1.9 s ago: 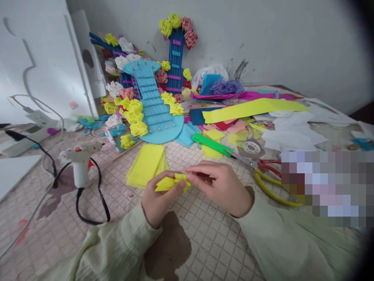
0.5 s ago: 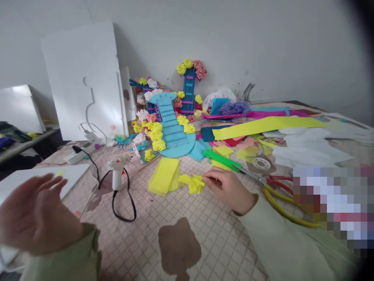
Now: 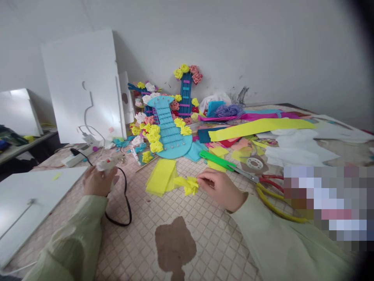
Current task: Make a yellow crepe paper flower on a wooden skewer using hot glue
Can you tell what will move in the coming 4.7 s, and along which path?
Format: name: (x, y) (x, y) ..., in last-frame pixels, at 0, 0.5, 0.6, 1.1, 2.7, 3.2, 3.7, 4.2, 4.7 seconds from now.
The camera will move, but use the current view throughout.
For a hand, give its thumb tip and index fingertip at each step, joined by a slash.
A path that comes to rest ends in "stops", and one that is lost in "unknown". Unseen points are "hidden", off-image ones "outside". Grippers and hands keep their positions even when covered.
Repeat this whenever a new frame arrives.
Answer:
white hot glue gun: (106, 166) (144, 205) (159, 213) (173, 209) (169, 205) (137, 184) (117, 172) stops
left hand: (118, 168)/(111, 171) (154, 209)/(153, 205) (164, 218)/(167, 212) (169, 214)/(173, 216) (166, 214)/(165, 217) unknown

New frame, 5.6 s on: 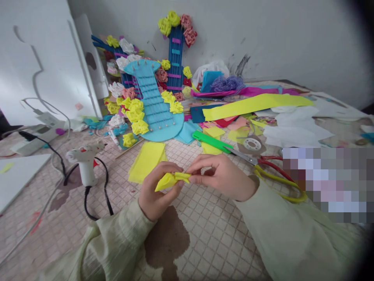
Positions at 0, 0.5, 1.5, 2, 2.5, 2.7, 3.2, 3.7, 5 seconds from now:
yellow crepe paper flower: (172, 180) (169, 177) (167, 171) (166, 172) (167, 173) (167, 170) (164, 169) stops
wooden skewer: (194, 176) (193, 176) (196, 174) (202, 175) (225, 181) (199, 175) (192, 172) stops
left hand: (182, 183)/(183, 175) (180, 179)/(180, 173) (178, 175)/(175, 169) (177, 175)/(175, 171) (177, 172)/(176, 171) (174, 170)/(173, 166) stops
right hand: (189, 179)/(184, 177) (186, 179)/(184, 174) (192, 173)/(186, 162) (192, 172)/(185, 166) (191, 180)/(178, 172) (194, 171)/(183, 166) (189, 172)/(186, 171) (190, 174)/(184, 174) (190, 173)/(184, 173)

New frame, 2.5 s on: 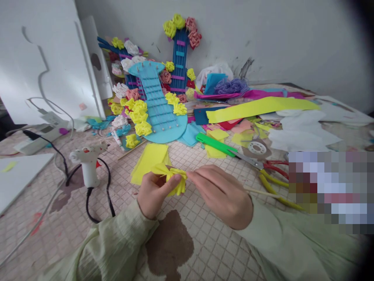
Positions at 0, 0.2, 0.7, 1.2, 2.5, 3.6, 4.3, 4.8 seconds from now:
yellow crepe paper flower: (172, 176) (171, 173) (168, 171) (168, 173) (167, 172) (167, 165) (189, 178) (201, 178)
wooden skewer: (234, 187) (206, 180) (199, 176) (204, 178) (202, 177) (200, 170) hidden hidden
left hand: (181, 175)/(180, 174) (179, 174)/(177, 169) (178, 173)/(174, 168) (178, 173)/(176, 171) (177, 174)/(175, 170) (169, 168)/(170, 162) (186, 175)/(189, 169) (204, 174)/(206, 167)
right hand: (197, 185)/(184, 176) (199, 175)/(188, 169) (195, 176)/(191, 174) (195, 178)/(190, 177) (195, 177)/(189, 177) (199, 169)/(193, 167) (188, 178)/(185, 167) (212, 164)/(207, 159)

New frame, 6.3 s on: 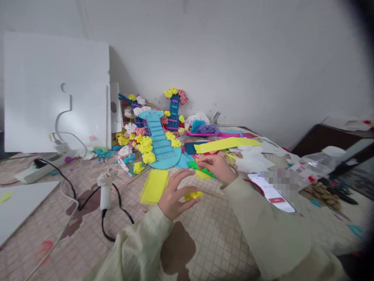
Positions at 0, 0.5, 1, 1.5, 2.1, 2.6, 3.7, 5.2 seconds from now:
left hand: (197, 199)/(198, 192) (190, 189)/(192, 183) (191, 189)/(193, 179) (187, 190)/(188, 181) (148, 167)/(165, 156) (169, 180)/(189, 166) (178, 180)/(178, 166) (189, 193)/(188, 184)
right hand: (198, 163)/(198, 166) (193, 172)/(188, 170) (190, 183)/(188, 185) (217, 154)/(216, 162) (200, 168)/(201, 172) (189, 189)/(182, 180) (223, 173)/(223, 173) (277, 210)/(275, 202)

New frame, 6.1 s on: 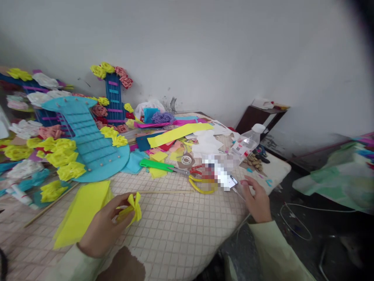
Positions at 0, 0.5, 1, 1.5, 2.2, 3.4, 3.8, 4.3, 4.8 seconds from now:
yellow crepe paper flower: (132, 209) (134, 211) (129, 213) (125, 211) (124, 205) (132, 215) (131, 216) (128, 216) (124, 213)
wooden skewer: (168, 192) (168, 192) (167, 194) (149, 186) (141, 191) (149, 195) (146, 191) (144, 193) (221, 150)
left hand: (136, 208)/(135, 196) (137, 209)/(137, 197) (131, 211)/(135, 195) (132, 202)/(132, 195) (126, 212)/(125, 199) (129, 211)/(132, 203) (131, 212)/(132, 201) (134, 208)/(130, 198) (132, 203)/(127, 199)
right hand: (244, 183)/(244, 176) (211, 185)/(207, 182) (164, 194)/(161, 196) (131, 196)/(135, 192) (133, 209)/(136, 199) (132, 212)/(141, 203) (133, 209)/(135, 195) (131, 205)/(129, 191) (218, 153)/(217, 159)

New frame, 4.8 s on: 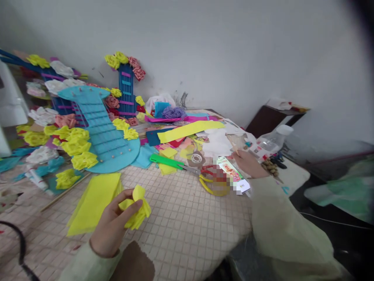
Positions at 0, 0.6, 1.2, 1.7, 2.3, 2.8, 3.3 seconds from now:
yellow crepe paper flower: (137, 209) (139, 211) (138, 209) (137, 206) (141, 202) (135, 203) (140, 202)
wooden skewer: (235, 151) (231, 147) (159, 191) (149, 185) (148, 181) (135, 182) (159, 179)
left hand: (145, 200)/(138, 194) (146, 201)/(142, 195) (145, 202)/(138, 198) (142, 197)/(137, 189) (142, 199)/(139, 186) (141, 200)/(136, 192) (146, 202)/(141, 199)
right hand: (233, 154)/(230, 160) (229, 155)/(228, 159) (151, 198)/(153, 196) (139, 198)/(149, 196) (143, 194)/(151, 193) (140, 196)/(145, 193) (151, 185)/(153, 187)

